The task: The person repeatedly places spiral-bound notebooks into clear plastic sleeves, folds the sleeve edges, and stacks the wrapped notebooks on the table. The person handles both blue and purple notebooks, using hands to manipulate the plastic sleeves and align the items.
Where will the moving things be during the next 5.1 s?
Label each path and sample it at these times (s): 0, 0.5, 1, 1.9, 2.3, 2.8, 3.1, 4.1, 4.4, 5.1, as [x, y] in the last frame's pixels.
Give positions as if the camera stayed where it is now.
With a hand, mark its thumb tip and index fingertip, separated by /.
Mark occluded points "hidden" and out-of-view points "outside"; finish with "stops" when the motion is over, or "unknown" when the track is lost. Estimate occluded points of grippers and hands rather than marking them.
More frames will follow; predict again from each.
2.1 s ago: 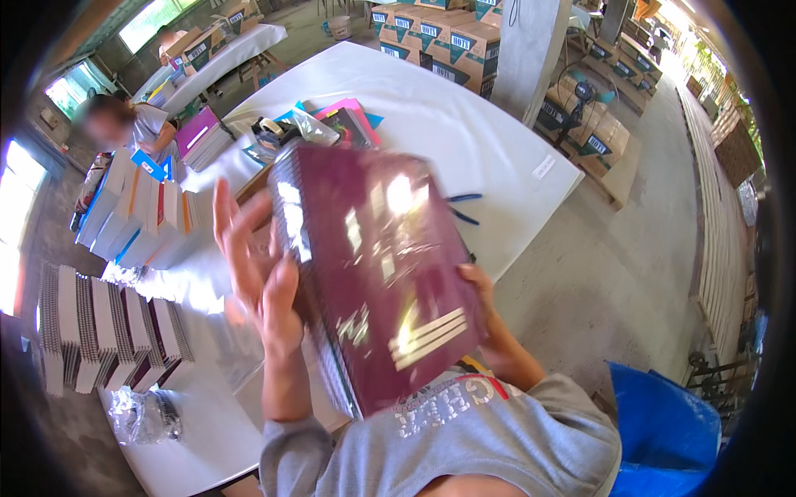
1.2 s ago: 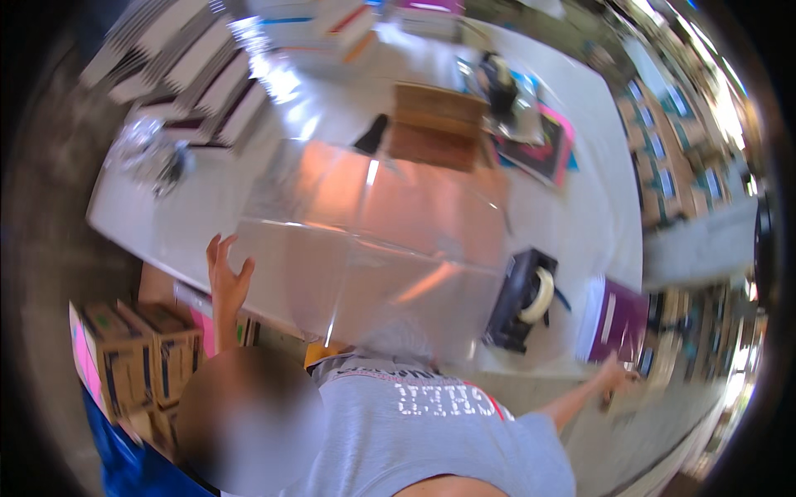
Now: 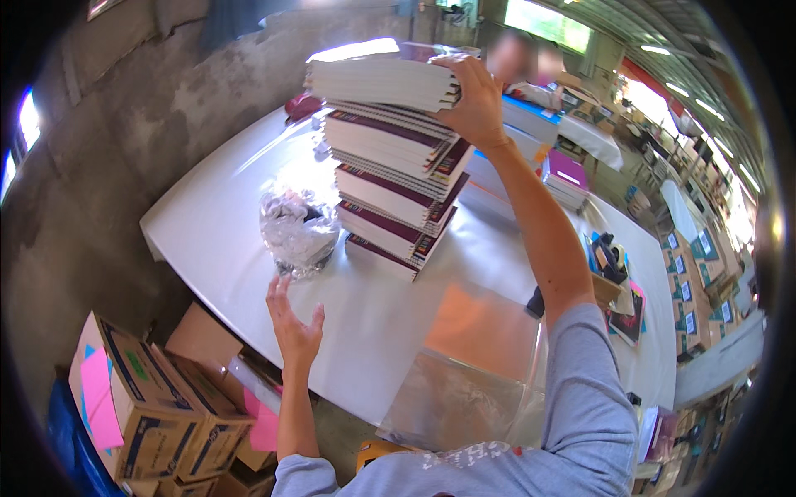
blue and purple spiral notebook bundle: [386, 75] [587, 256] [542, 395] [515, 376] [514, 375] [521, 376] [515, 376] [515, 375] [516, 378] [518, 381]
clear plastic wrapping sheet: [466, 373] [466, 373] [466, 373] [466, 373] [465, 376] [470, 375] [466, 377] [466, 383] [468, 393] [469, 403]
left hand: [317, 309]/[288, 277] [494, 271]/[456, 181] [501, 414]/[491, 361] [499, 360]/[468, 345] [436, 368]/[423, 346] [501, 388]/[516, 339] [506, 405]/[526, 358] [473, 343]/[469, 303] [522, 300]/[520, 292] [490, 406]/[511, 370]
right hand: [429, 108]/[432, 64] [644, 299]/[696, 227] [561, 434]/[602, 372] [532, 385]/[530, 377] [530, 385]/[528, 376] [527, 381]/[526, 373] [527, 384]/[530, 377] [518, 381]/[560, 371] [520, 390]/[560, 377] [566, 427]/[584, 430]

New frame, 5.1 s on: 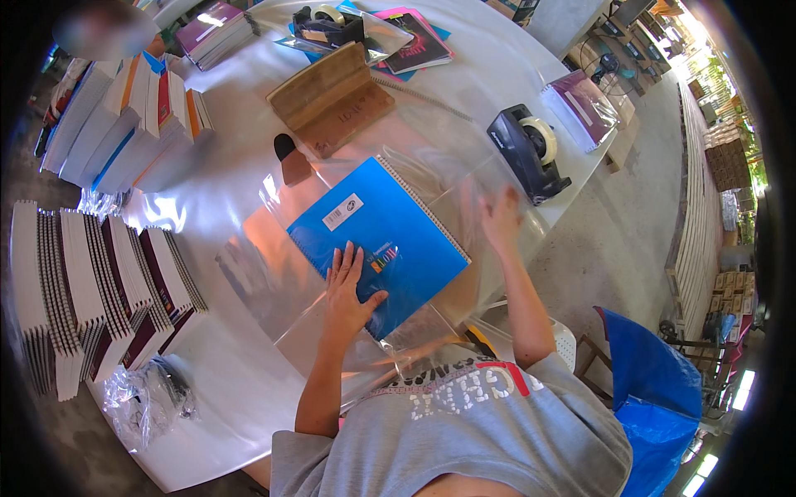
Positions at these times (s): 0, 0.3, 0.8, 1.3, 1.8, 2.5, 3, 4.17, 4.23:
left hand: [386, 296]/[359, 249] [386, 292]/[360, 247] [388, 281]/[382, 212] [391, 279]/[373, 225] [400, 274]/[349, 234] [371, 267]/[347, 241] [366, 276]/[340, 241] [378, 274]/[327, 231] [374, 270]/[318, 235]
right hand: [483, 202]/[505, 185] [477, 201]/[490, 181] [420, 237]/[406, 224] [401, 236]/[346, 228] [390, 245]/[378, 238] [384, 284]/[342, 262] [555, 169]/[554, 171] [376, 239]/[393, 211] [392, 225]/[406, 196]

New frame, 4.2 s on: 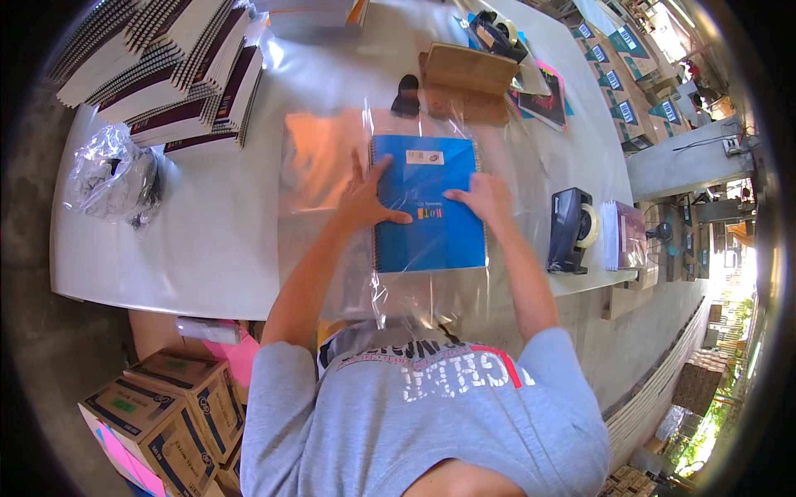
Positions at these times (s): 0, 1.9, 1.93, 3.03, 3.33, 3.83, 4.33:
blue and purple spiral notebook bundle: [428, 204] [466, 224] [467, 224] [484, 221] [479, 220] [476, 218] [459, 223]
clear plastic wrapping sheet: [428, 216] [467, 244] [468, 244] [482, 240] [479, 240] [475, 238] [462, 227]
left hand: [406, 214]/[383, 156] [423, 289]/[442, 232] [420, 293]/[445, 232] [407, 329]/[466, 217] [410, 331]/[470, 229] [394, 296]/[460, 241] [441, 255]/[418, 225]
right hand: [443, 195]/[465, 184] [500, 271]/[512, 230] [500, 269]/[512, 228] [572, 268]/[567, 264] [566, 242]/[564, 174] [540, 244]/[535, 150] [505, 250]/[513, 224]

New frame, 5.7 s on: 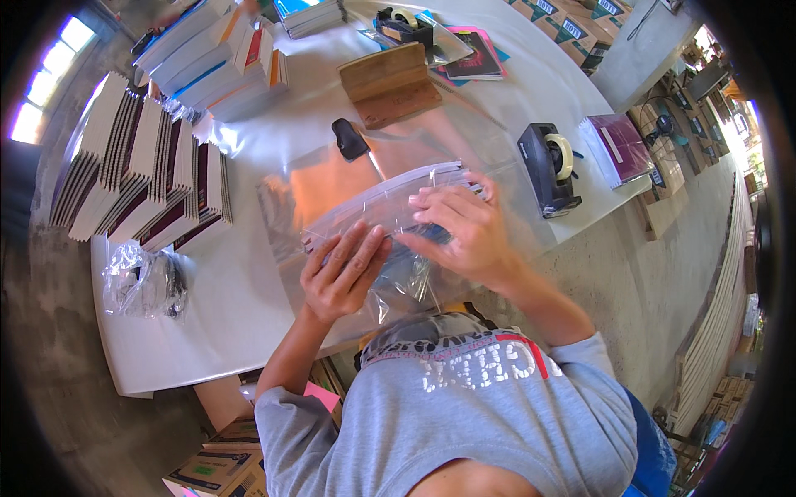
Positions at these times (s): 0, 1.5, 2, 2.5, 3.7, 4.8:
blue and purple spiral notebook bundle: [392, 214] [393, 219] [398, 220] [388, 242] [383, 232] [396, 214]
clear plastic wrapping sheet: [392, 221] [399, 227] [400, 226] [402, 253] [384, 235] [401, 232]
left hand: [379, 255]/[386, 241] [387, 248]/[355, 235] [395, 259]/[361, 232] [437, 217]/[429, 105] [362, 306]/[294, 273] [364, 332]/[381, 223]
right hand: [421, 231]/[421, 214] [482, 256]/[475, 270] [400, 249]/[399, 261] [394, 298]/[349, 292] [458, 254]/[469, 187] [576, 172]/[579, 168]

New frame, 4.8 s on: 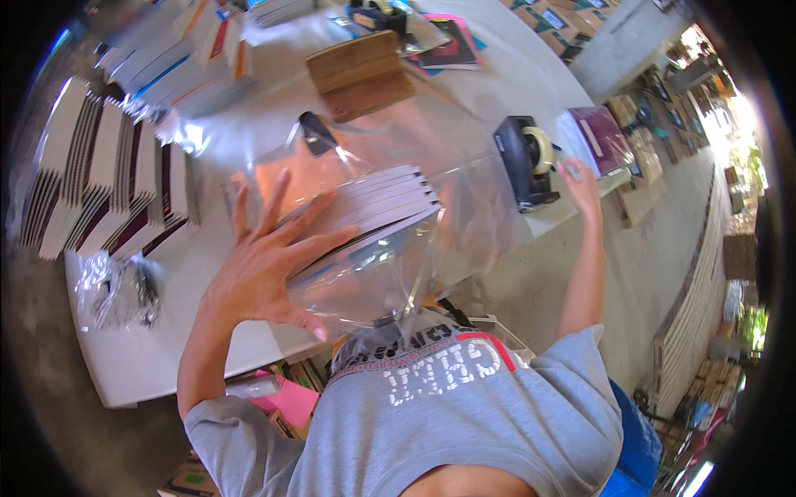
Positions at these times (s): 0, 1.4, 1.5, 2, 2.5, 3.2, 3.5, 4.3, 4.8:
blue and purple spiral notebook bundle: [361, 221] [345, 230] [337, 235] [335, 233] [338, 238] [343, 239] [341, 241] [329, 244] [324, 236]
clear plastic wrapping sheet: [367, 240] [353, 247] [346, 248] [339, 245] [337, 231] [341, 224] [339, 229] [339, 236] [324, 233]
left hand: [335, 347]/[345, 231] [308, 320]/[316, 254] [309, 293]/[304, 259] [331, 275]/[313, 256] [302, 241]/[280, 220] [324, 203]/[249, 123] [322, 197]/[242, 121] [335, 253]/[305, 186] [338, 274]/[330, 250]
right hand: [550, 165]/[554, 160] [444, 215]/[399, 159] [425, 238]/[398, 200] [402, 231]/[392, 205] [377, 233]/[371, 176] [368, 180]/[363, 90] [381, 192]/[365, 155] [397, 200]/[366, 197] [372, 239]/[377, 225]

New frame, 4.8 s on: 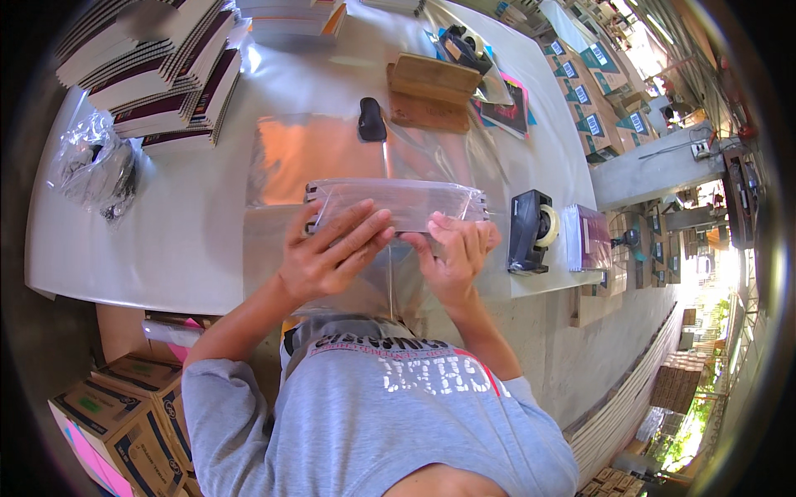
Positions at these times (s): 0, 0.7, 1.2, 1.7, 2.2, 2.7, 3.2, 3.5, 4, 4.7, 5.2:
blue and purple spiral notebook bundle: [396, 211] [413, 207] [412, 208] [397, 214] [399, 207] [360, 217] [573, 204] [613, 243] [604, 241] [612, 262] hidden
clear plastic wrapping sheet: [396, 209] [418, 206] [415, 207] [399, 212] [409, 205] [362, 214] [573, 204] [612, 243] [604, 241] [612, 262] hidden
left hand: [374, 252]/[386, 226] [375, 232]/[365, 200] [369, 233]/[362, 205] [377, 237]/[363, 230] [402, 245]/[393, 202] [265, 206]/[291, 204] [633, 203]/[614, 124] [492, 184]/[477, 132] [320, 234]/[308, 189] [200, 243]/[162, 217] [144, 246]/[89, 238]
right hand: [413, 237]/[431, 226] [543, 250]/[532, 258] [539, 290]/[539, 293] [392, 236]/[377, 252] [457, 260]/[468, 275] [436, 207]/[403, 203] [579, 259]/[569, 239] [619, 269]/[621, 264] [602, 238]/[603, 253] outside outside

